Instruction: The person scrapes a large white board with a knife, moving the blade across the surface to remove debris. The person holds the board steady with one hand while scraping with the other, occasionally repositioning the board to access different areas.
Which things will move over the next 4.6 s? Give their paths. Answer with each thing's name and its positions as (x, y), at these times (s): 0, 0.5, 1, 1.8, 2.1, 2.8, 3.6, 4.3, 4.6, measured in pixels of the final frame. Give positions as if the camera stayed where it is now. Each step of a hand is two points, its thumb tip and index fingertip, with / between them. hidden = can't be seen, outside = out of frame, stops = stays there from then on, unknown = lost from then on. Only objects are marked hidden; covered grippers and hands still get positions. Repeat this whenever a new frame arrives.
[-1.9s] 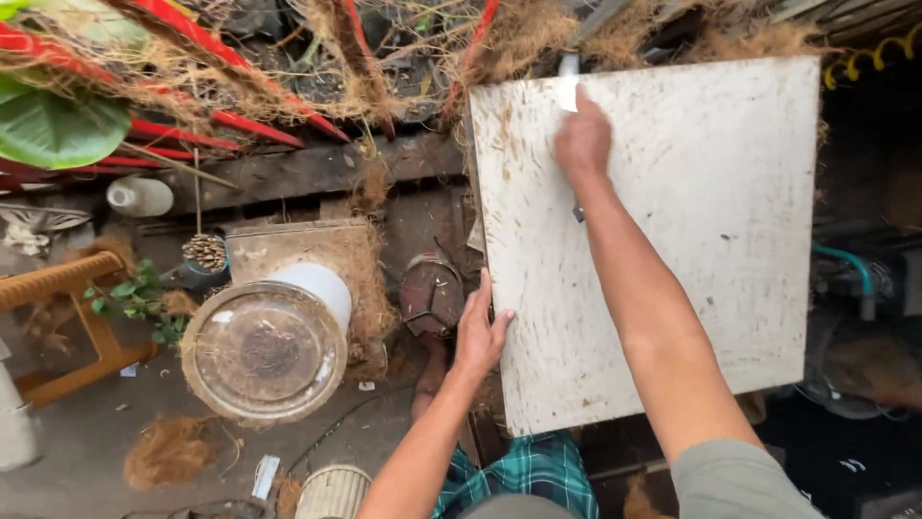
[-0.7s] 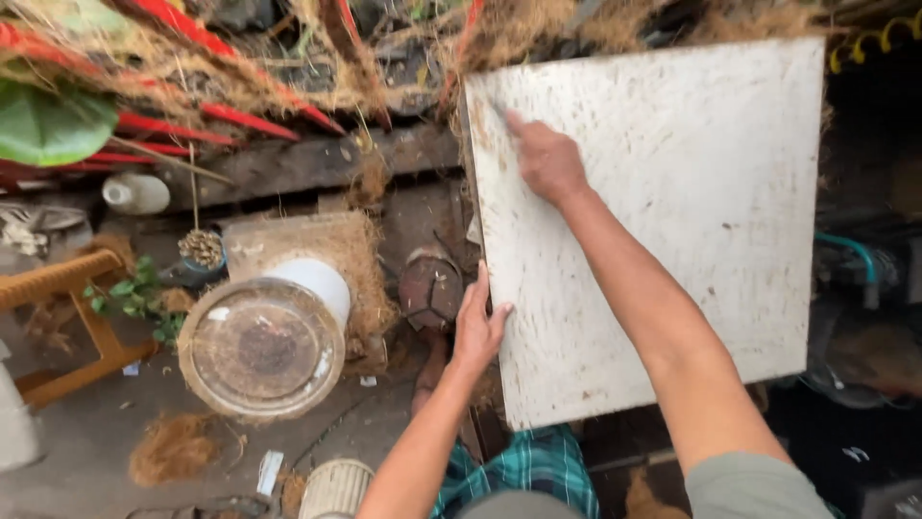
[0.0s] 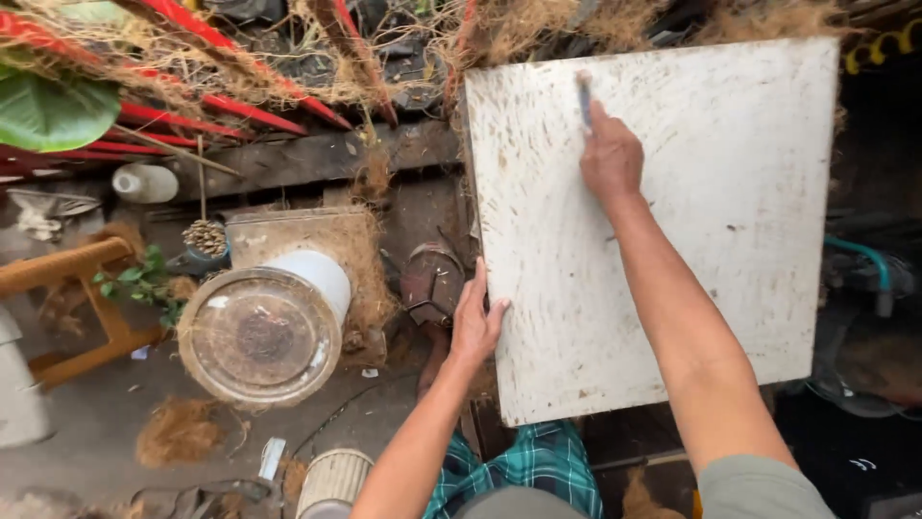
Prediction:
knife with steel blade and dark handle: (591, 124) (521, 175) (613, 136) (518, 195) (542, 169) (530, 169) (437, 205) (562, 430) (659, 426)
left hand: (507, 303)/(480, 259) (508, 303)/(481, 258) (510, 304)/(482, 261) (510, 303)/(481, 259) (511, 305)/(483, 261) (509, 301)/(482, 258) (510, 304)/(480, 262) (555, 426)/(560, 365) (472, 370)/(472, 337)
right hand: (592, 132)/(592, 102) (527, 186)/(514, 161) (614, 147)/(621, 114) (528, 213)/(498, 174) (550, 189)/(531, 153) (570, 172)/(562, 133) (456, 218)/(426, 196) (551, 407)/(535, 380) (659, 415)/(662, 382)

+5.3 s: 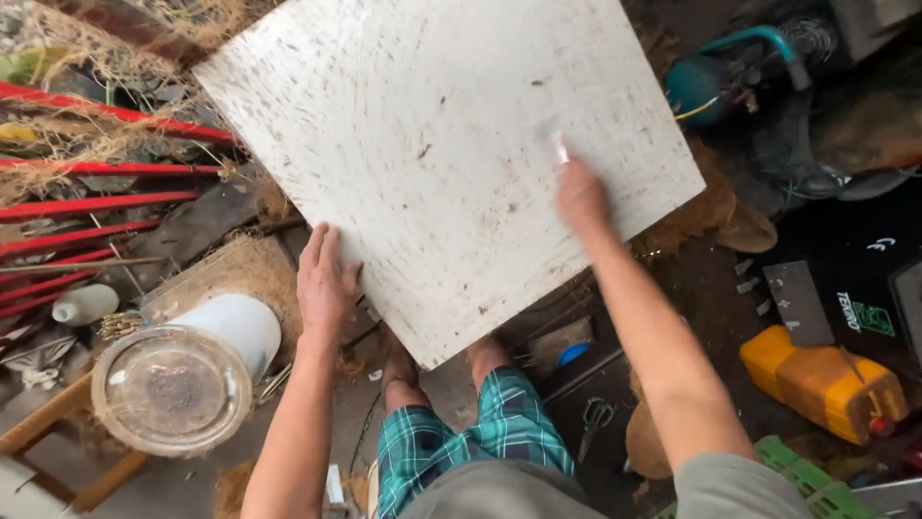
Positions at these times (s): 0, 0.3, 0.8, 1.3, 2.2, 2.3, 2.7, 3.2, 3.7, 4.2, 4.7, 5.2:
knife with steel blade and dark handle: (566, 166) (529, 166) (462, 163) (485, 129) (574, 299) (584, 314) (601, 300) (606, 312) (613, 288) (523, 315) (490, 339) (546, 320)
left hand: (358, 265)/(333, 230) (362, 265)/(339, 234) (362, 266)/(336, 234) (309, 300)/(289, 282) (325, 329)/(288, 305) (349, 322)/(305, 293) (397, 313)/(365, 272) (402, 324)/(377, 285) (395, 309)/(384, 272) (409, 285)/(393, 228) (410, 285)/(397, 231) (406, 288)/(392, 240)
right hand: (597, 163)/(599, 134) (533, 188)/(519, 156) (483, 181)/(467, 164) (492, 140)/(485, 106) (578, 289)/(589, 277) (593, 302)/(605, 293) (592, 308)/(612, 284) (607, 320)/(620, 290) (611, 299)/(624, 275) (531, 323)/(526, 303) (500, 343)/(486, 325) (548, 333)/(557, 309)

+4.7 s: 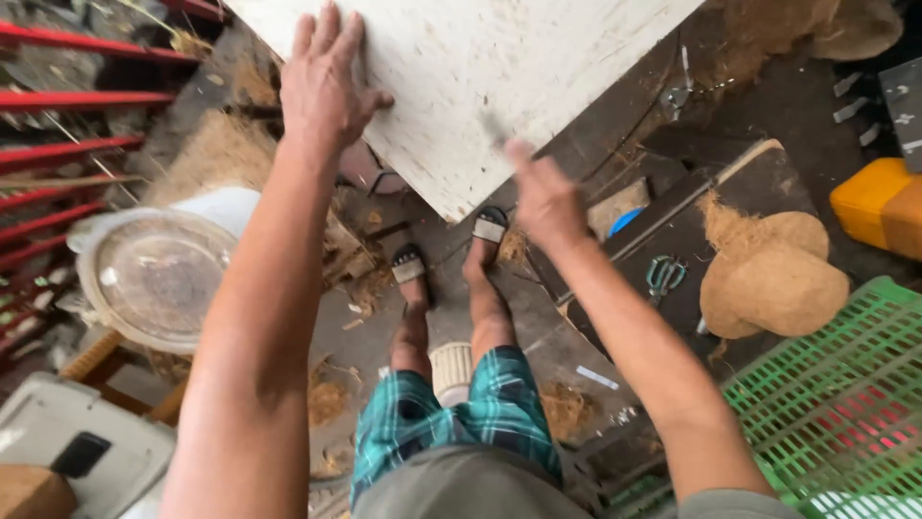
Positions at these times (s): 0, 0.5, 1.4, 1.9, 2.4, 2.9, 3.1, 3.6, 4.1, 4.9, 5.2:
knife with steel blade and dark handle: (511, 150) (588, 120) (562, 154) (556, 158) (490, 208) (582, 197) (624, 129) (571, 216) (742, 129) (673, 7) (647, 38)
left hand: (391, 96)/(354, 7) (387, 102)/(350, 22) (393, 94)/(360, 5) (392, 97)/(356, 20) (392, 92)/(357, 38) (387, 90)/(352, 7) (390, 91)/(354, 9) (390, 90)/(354, 3) (393, 93)/(362, 9) (398, 78)/(361, 1) (396, 87)/(358, 5)
right hand: (525, 156)/(503, 127) (591, 141)/(601, 97) (570, 166)/(575, 125) (560, 170)/(564, 131) (500, 218)/(492, 197) (580, 214)/(612, 165) (606, 141)/(635, 105) (582, 233)/(578, 206) (749, 135)/(735, 145) (672, 30)/outside (653, 65)/(636, 31)

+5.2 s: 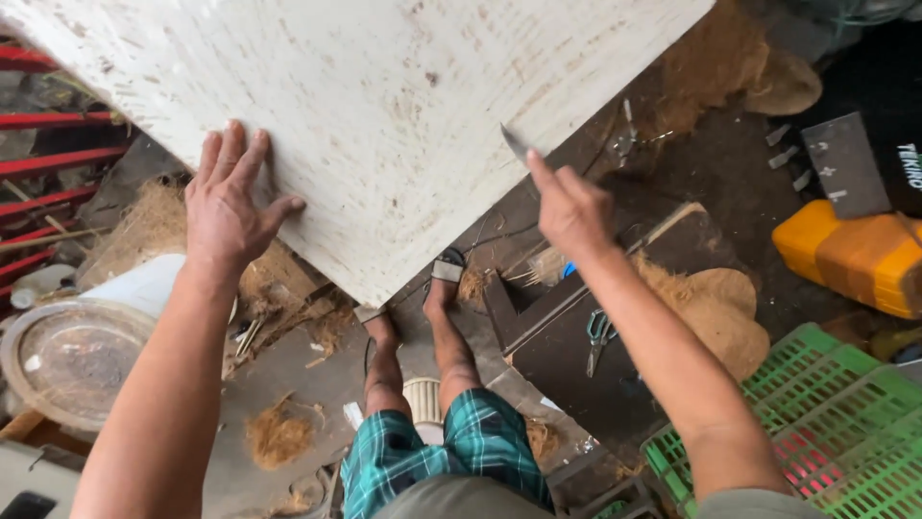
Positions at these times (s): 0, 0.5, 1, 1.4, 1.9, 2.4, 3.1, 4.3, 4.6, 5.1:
knife with steel blade and dark handle: (533, 161) (688, 34) (516, 146) (531, 139) (526, 158) (550, 133) (438, 258) (393, 353) (405, 339) (521, 278)
left hand: (302, 203)/(263, 133) (301, 210)/(263, 139) (300, 202)/(257, 127) (296, 201)/(258, 128) (300, 202)/(259, 127) (299, 208)/(260, 136) (301, 206)/(261, 135) (371, 350)/(367, 340) (376, 347)/(377, 352) (330, 294)/(301, 261)
right hand: (542, 183)/(522, 156) (695, 26)/(696, 19) (528, 147)/(503, 123) (549, 145)/(529, 123) (545, 180)/(530, 181) (555, 159)/(556, 128) (443, 260)/(431, 240) (397, 367)/(400, 338) (420, 358)/(420, 337) (518, 295)/(523, 255)

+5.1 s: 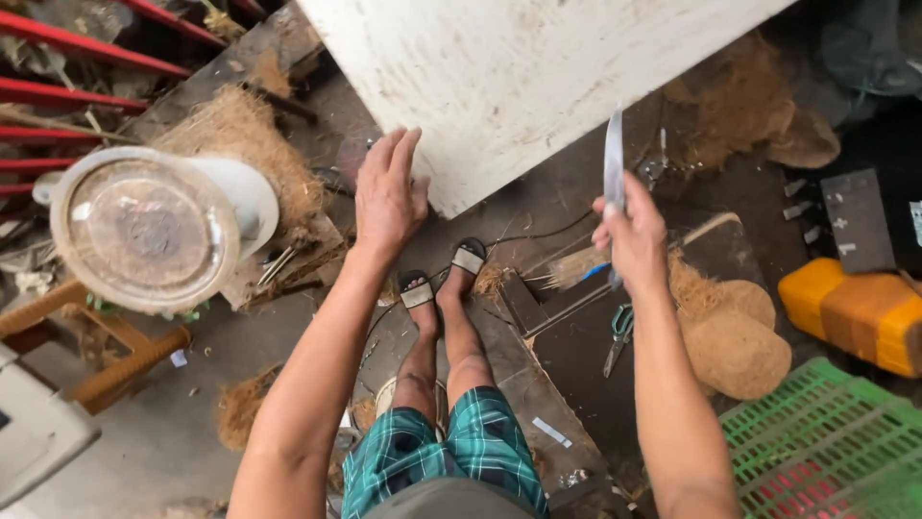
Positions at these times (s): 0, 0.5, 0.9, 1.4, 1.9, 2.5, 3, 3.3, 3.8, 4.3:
knife with steel blade and dark handle: (614, 195) (551, 160) (442, 245) (417, 283) (526, 202) outside outside outside outside outside
left hand: (426, 181)/(416, 131) (452, 240)/(434, 191) (372, 249)/(368, 268) (296, 313)/(298, 315) (325, 348)/(305, 323) (483, 163)/(466, 119) (527, 30)/(521, 37) (573, 1)/outside outside outside
right hand: (609, 210)/(619, 173) (556, 186)/(549, 144) (471, 260)/(447, 238) (442, 290)/(415, 271) (532, 223)/(526, 176) outside outside outside outside outside

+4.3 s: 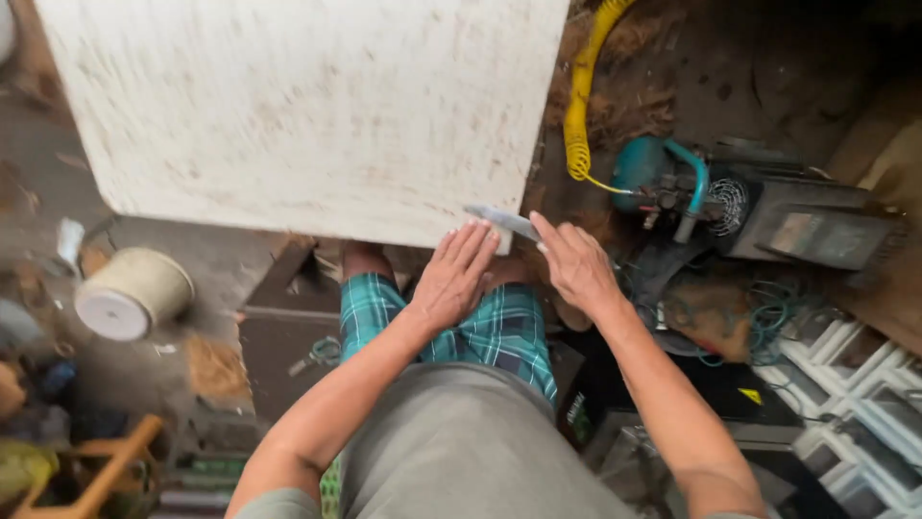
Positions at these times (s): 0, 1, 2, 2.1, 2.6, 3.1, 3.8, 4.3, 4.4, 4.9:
knife with steel blade and dark handle: (524, 228) (517, 197) (527, 168) (552, 145) (692, 14) (528, 161) (562, 176) (570, 120) (572, 108) (583, 35)
left hand: (490, 273)/(497, 235) (517, 242)/(504, 190) (539, 226)/(523, 175) (522, 228)/(494, 180) (445, 197)/(436, 196) (357, 108)/(310, 75) (379, 114)/(316, 75) (388, 113)/(324, 86) (379, 109)/(311, 81) (372, 115)/(309, 84)
right hand: (542, 244)/(532, 217) (537, 215)/(532, 206) (547, 173)/(553, 175) (603, 98)/(612, 109) (700, 13)/(705, 31) (540, 160)/(566, 161) (581, 206)/(568, 172) (620, 228)/(601, 206) (629, 115)/(619, 80) (610, 73)/(600, 35)

